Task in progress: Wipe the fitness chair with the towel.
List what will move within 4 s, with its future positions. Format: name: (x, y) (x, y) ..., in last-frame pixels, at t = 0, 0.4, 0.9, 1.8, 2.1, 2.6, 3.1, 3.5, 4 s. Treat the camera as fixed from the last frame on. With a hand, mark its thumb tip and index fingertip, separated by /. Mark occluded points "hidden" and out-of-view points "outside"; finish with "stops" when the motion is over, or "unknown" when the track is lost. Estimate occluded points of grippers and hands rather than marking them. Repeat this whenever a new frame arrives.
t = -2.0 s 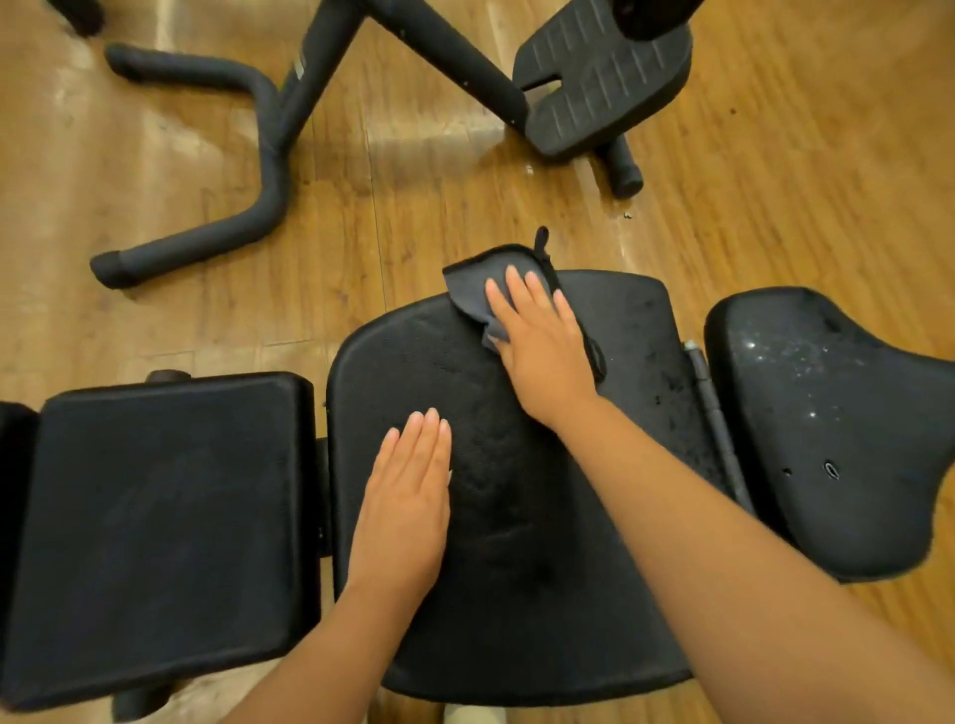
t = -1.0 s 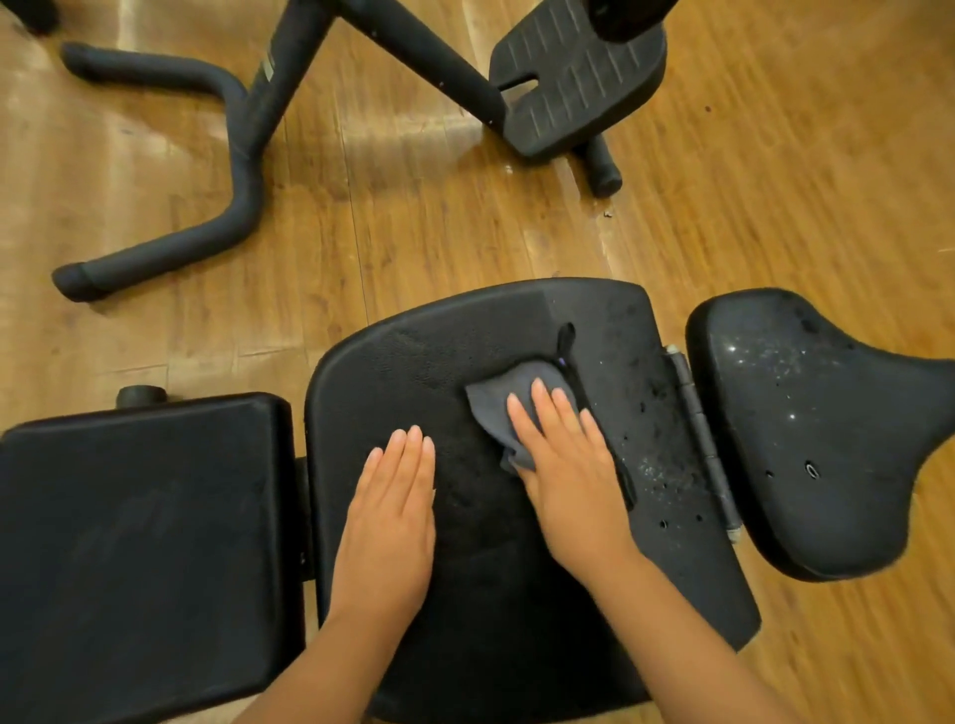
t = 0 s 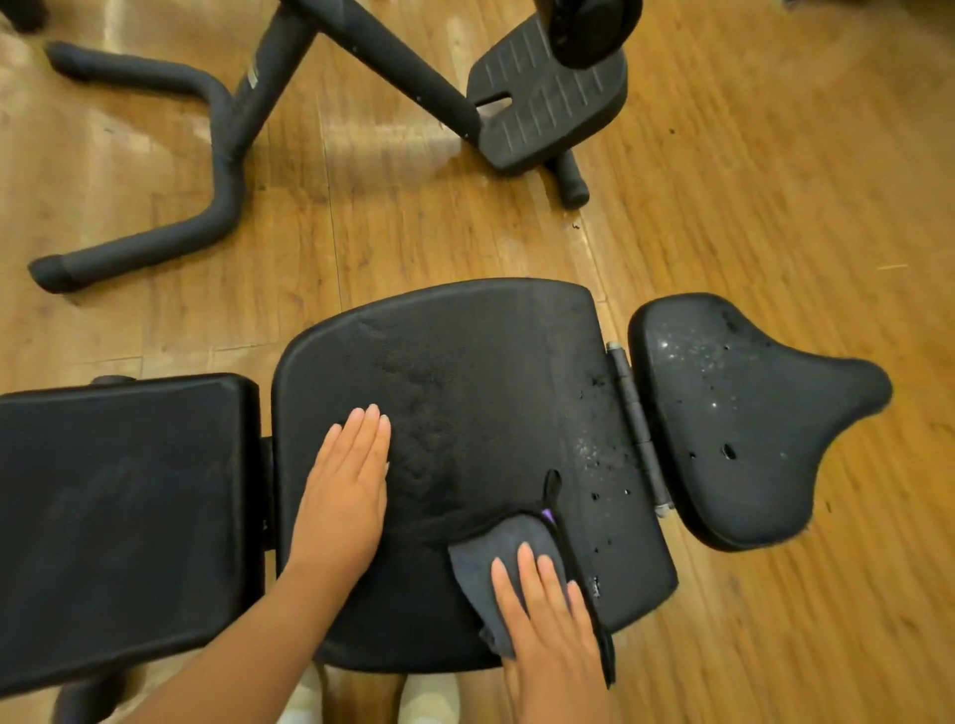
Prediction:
gray towel with black trim: (518, 582) (508, 427) (497, 307) (492, 408) (499, 300) (516, 451) (556, 543) (537, 322) (543, 371)
left hand: (376, 463)/(374, 423) (372, 464)/(379, 418) (373, 462)/(378, 418) (375, 459)/(359, 419) (375, 458)/(361, 418) (379, 461)/(367, 416) (492, 480)/(484, 437) stops
right hand: (500, 646)/(495, 563) (486, 470)/(488, 406) (473, 330)/(479, 280) (480, 445)/(475, 387) (484, 321)/(486, 273) (507, 494)/(505, 432) (546, 579)/(542, 510) (519, 342)/(528, 293) (537, 408)/(534, 348)

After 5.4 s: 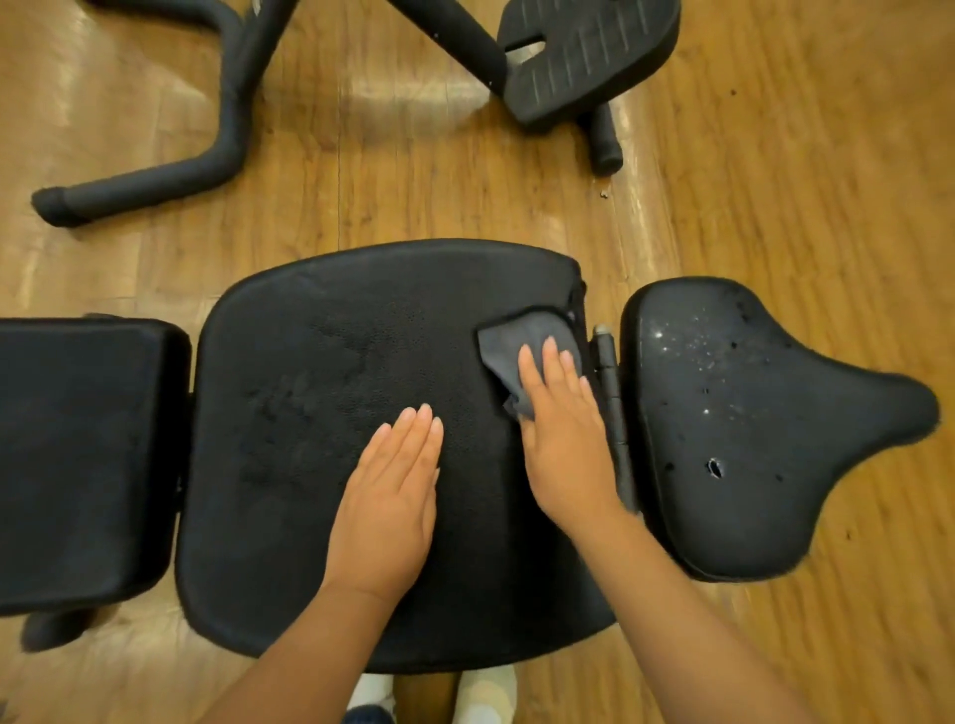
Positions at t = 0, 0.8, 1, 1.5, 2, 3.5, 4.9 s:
gray towel with black trim: (537, 364) (549, 281) (527, 256) (536, 531) (496, 590) (511, 342) (653, 421)
left hand: (424, 467)/(429, 421) (424, 466)/(430, 420) (425, 466)/(431, 420) (425, 467)/(426, 421) (425, 465)/(424, 418) (421, 468)/(430, 420) (569, 431)/(557, 378)
right hand: (525, 410)/(527, 341) (532, 309)/(547, 258) (532, 258)/(540, 215) (517, 616)/(520, 520) (459, 670)/(485, 572) (494, 380)/(501, 321) (651, 471)/(631, 417)

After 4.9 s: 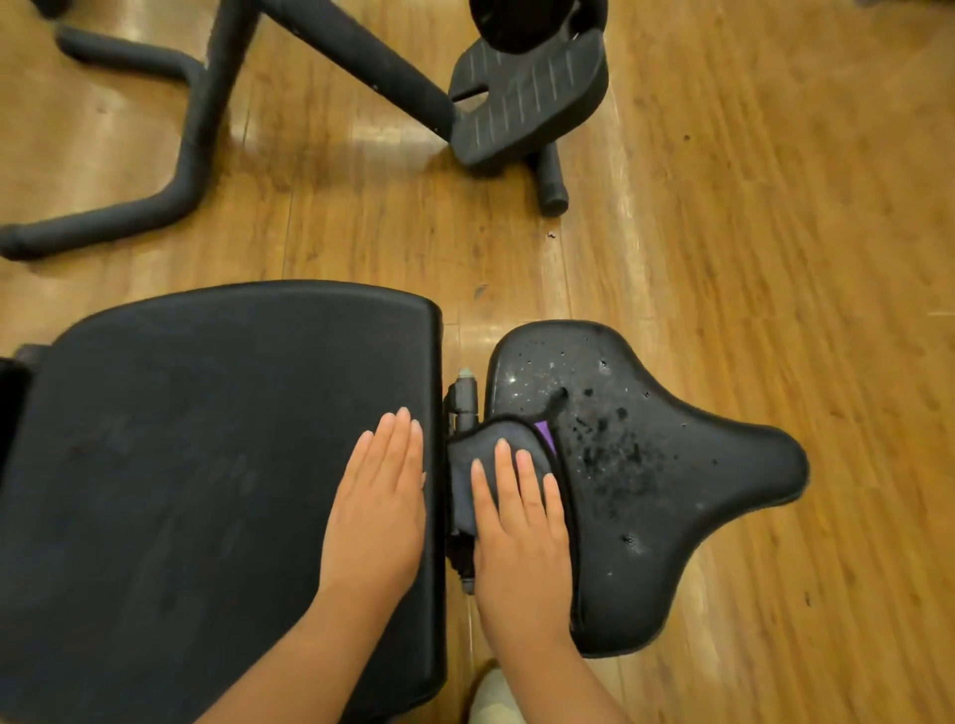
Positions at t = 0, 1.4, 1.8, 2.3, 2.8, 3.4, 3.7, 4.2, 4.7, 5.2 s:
gray towel with black trim: (504, 475) (505, 410) (510, 377) (546, 514) (545, 324) (551, 581) (613, 450) (581, 352) (606, 588) (638, 384)
left hand: (410, 483)/(403, 426) (408, 486)/(404, 429) (409, 484)/(405, 429) (410, 480)/(405, 424) (410, 483)/(406, 428) (469, 476)/(457, 432) (516, 466)/(497, 424) (514, 471)/(491, 428) (511, 478)/(495, 420) (507, 493)/(491, 429)
right hand: (491, 530)/(485, 469) (486, 437)/(490, 399) (494, 402)/(506, 352) (542, 564)/(543, 485) (560, 329)/(550, 314) (561, 612)/(541, 562) (604, 495)/(614, 433) (592, 340)/(585, 326) (604, 632)/(610, 559) (646, 395)/(646, 371)

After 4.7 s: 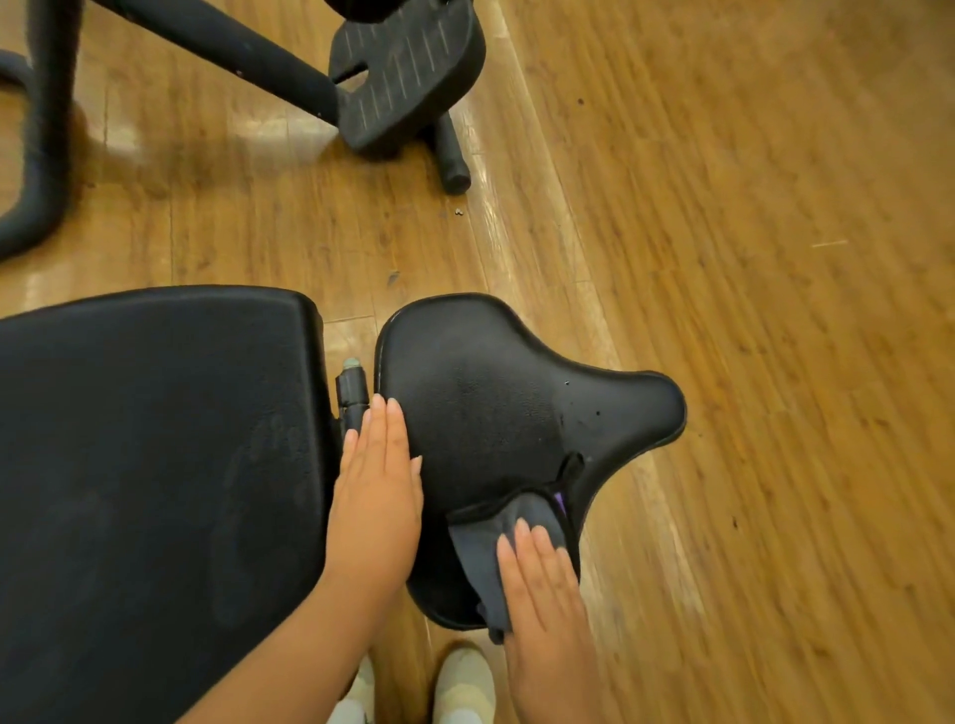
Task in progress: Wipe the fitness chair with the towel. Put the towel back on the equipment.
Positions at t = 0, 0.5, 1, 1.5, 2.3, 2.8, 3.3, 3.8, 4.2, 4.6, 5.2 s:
gray towel with black trim: (507, 552) (523, 348) (531, 366) (518, 535) (623, 396) (555, 371) (522, 555) outside hidden hidden hidden
left hand: (407, 461)/(383, 406) (407, 478)/(381, 416) (406, 469)/(382, 414) (406, 463)/(381, 412) (405, 472)/(381, 416) (409, 461)/(381, 415) (411, 464)/(380, 407) outside unknown
right hand: (511, 595)/(507, 524) (530, 357)/(531, 334) (537, 372)/(537, 350) (480, 611)/(518, 515) (621, 369)/(614, 382) (536, 394)/(556, 358) (495, 616)/(515, 536) outside unknown

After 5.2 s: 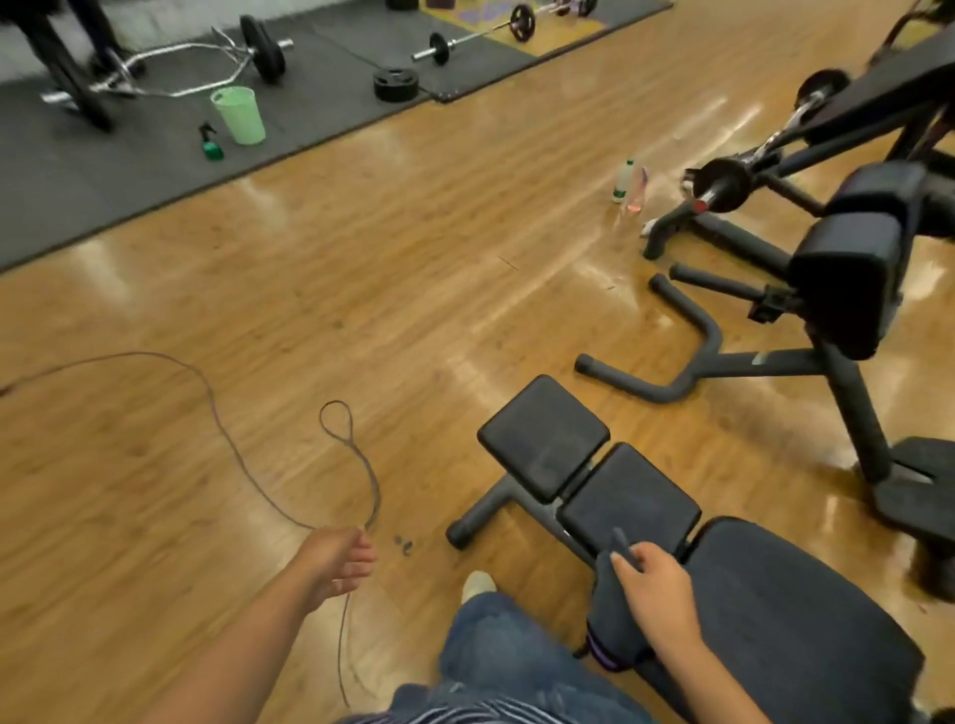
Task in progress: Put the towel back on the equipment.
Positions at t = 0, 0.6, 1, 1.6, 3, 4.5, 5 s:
gray towel with black trim: (615, 609) (522, 407) (515, 330) (622, 255) (746, 215) (742, 241) (716, 284)
left hand: (360, 532)/(370, 549) (339, 325)/(345, 338) (400, 245)/(402, 254) (578, 160)/(578, 168) (750, 223)/(749, 225) (751, 236)/(754, 235) (747, 267)/(745, 270)
right hand: (619, 551)/(634, 579) (535, 378)/(542, 388) (531, 315)/(533, 321) (645, 246)/(639, 252) (765, 213)/(760, 209) (758, 256)/(758, 258) (712, 310)/(714, 313)

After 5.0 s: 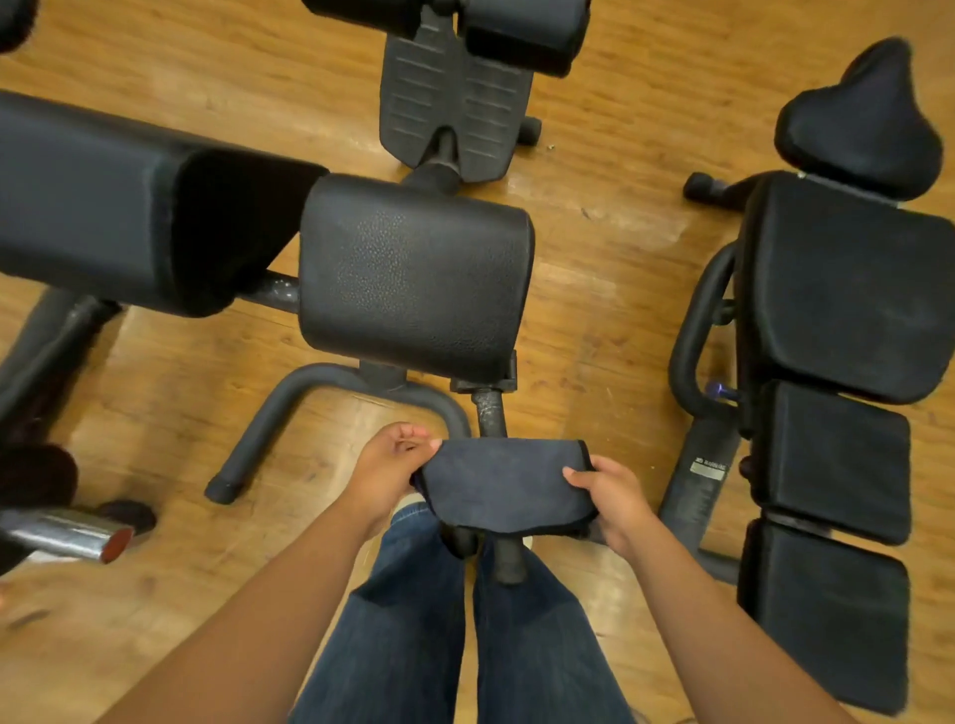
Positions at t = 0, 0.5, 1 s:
gray towel with black trim: (504, 485) (493, 474) (486, 476)
left hand: (438, 440)/(433, 437) (426, 422)/(426, 422) (436, 461)/(434, 461)
right hand: (561, 471)/(559, 464) (556, 443)/(552, 455) (540, 469)/(542, 461)

